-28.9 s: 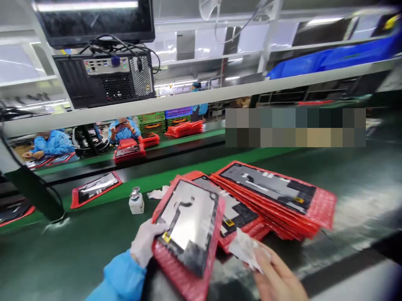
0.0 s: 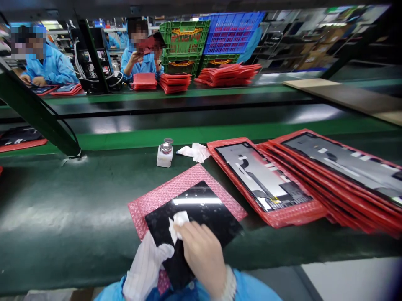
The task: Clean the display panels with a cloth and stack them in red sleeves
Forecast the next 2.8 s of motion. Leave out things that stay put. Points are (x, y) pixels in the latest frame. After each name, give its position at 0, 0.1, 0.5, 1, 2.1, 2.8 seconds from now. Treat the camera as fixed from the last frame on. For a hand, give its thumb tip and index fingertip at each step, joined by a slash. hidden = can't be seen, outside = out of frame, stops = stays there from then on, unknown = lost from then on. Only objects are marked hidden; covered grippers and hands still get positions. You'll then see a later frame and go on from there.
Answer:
white cleaning cloth: (178, 225) (177, 200) (200, 192) (173, 146) (166, 148) (165, 147)
left hand: (175, 241)/(178, 228) (171, 244)/(173, 226) (171, 246)/(168, 219) (171, 244)/(172, 223) (170, 246)/(171, 228) (168, 248)/(171, 226)
right hand: (186, 230)/(174, 225) (184, 208)/(175, 207) (206, 191)/(203, 196) (176, 145)/(175, 143) (169, 148)/(164, 149) (167, 148)/(164, 149)

